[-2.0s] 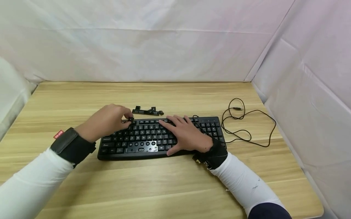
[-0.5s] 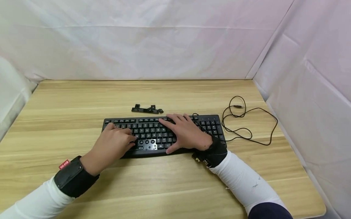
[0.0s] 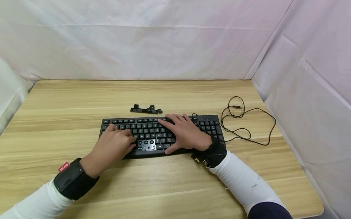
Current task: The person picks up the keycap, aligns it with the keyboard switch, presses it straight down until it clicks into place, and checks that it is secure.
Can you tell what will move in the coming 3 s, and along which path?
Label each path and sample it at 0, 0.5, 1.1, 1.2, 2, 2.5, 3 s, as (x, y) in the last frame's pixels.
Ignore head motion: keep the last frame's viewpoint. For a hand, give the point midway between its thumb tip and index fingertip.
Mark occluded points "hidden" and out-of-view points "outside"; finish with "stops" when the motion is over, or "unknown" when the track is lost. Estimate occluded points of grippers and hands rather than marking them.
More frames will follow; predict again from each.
left hand: (132, 145) (133, 144) (132, 147) (131, 148) (126, 148) (130, 121) (136, 105)

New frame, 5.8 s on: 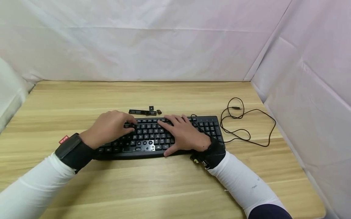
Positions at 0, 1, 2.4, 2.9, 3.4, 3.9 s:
left hand: (134, 129) (129, 131) (125, 145) (125, 145) (125, 144) (128, 140)

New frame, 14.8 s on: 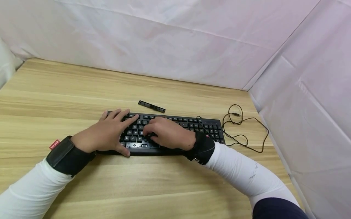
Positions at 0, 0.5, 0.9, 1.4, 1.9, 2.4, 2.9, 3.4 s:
right hand: (147, 138) (144, 141) (143, 142) (144, 141) (143, 141) (144, 139) (144, 140) (143, 145)

